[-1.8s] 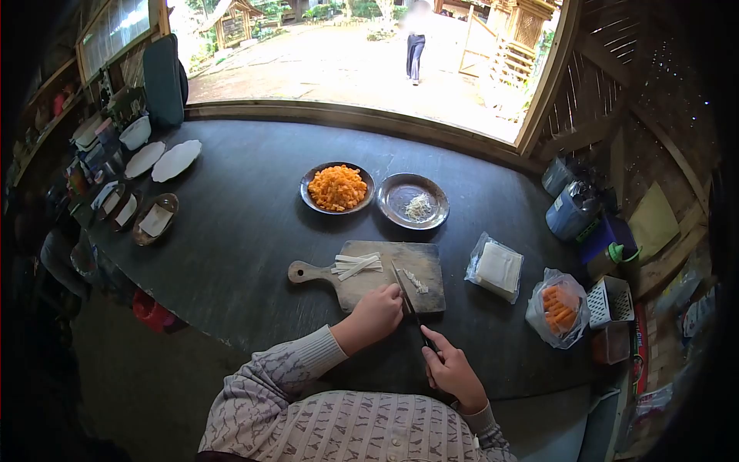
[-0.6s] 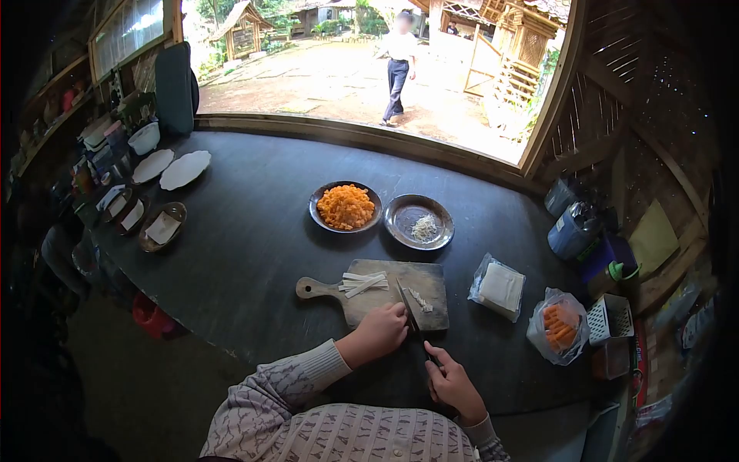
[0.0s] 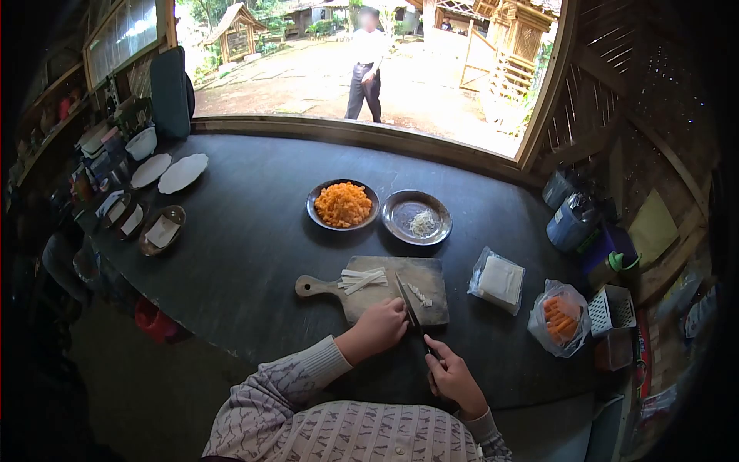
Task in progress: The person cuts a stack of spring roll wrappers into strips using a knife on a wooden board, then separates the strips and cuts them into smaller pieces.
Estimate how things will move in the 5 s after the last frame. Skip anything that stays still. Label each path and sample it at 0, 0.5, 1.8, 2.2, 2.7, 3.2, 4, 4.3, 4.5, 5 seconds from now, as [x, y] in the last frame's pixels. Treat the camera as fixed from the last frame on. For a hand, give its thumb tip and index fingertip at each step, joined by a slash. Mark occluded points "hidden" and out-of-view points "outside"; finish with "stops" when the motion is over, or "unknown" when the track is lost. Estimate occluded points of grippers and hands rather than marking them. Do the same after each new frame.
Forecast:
black-handled kitchen knife: [415, 320] [410, 310] [408, 310] [410, 313] [407, 307] [406, 308] [407, 312] [409, 314] [410, 320] [408, 315]
right hand: [427, 355]/[424, 335] [420, 341]/[417, 322] [416, 336]/[413, 319] [421, 343]/[417, 325] [413, 331]/[410, 315] [414, 335]/[412, 319] [417, 344]/[414, 325] [419, 344]/[415, 325] [421, 352]/[418, 332] [417, 347]/[414, 329]

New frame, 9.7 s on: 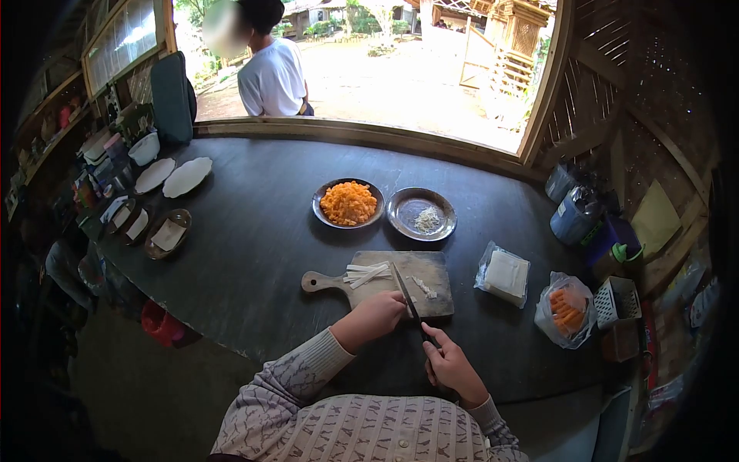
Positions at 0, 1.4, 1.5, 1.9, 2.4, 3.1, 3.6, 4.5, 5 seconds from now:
black-handled kitchen knife: [413, 311] [414, 313] [413, 310] [414, 309] [412, 310] [425, 329] [444, 308] stops
small bunch of white wrapper strips: hidden hidden hidden hidden hidden [375, 271] [378, 272] [406, 293] [408, 294]
left hand: [400, 311]/[400, 313] [401, 312]/[403, 309] [401, 311]/[402, 309] [399, 312]/[404, 308] [399, 312]/[402, 308] [373, 278]/[371, 270] [370, 273]/[371, 266] [399, 300]/[403, 295] [405, 303]/[411, 296]
right hand: [424, 343]/[421, 324] [427, 343]/[421, 324] [425, 343]/[420, 326] [427, 333]/[421, 316] [423, 339]/[418, 322] [450, 349]/[438, 337] [470, 316]/[456, 310] [465, 320]/[451, 311] [462, 322]/[451, 310]

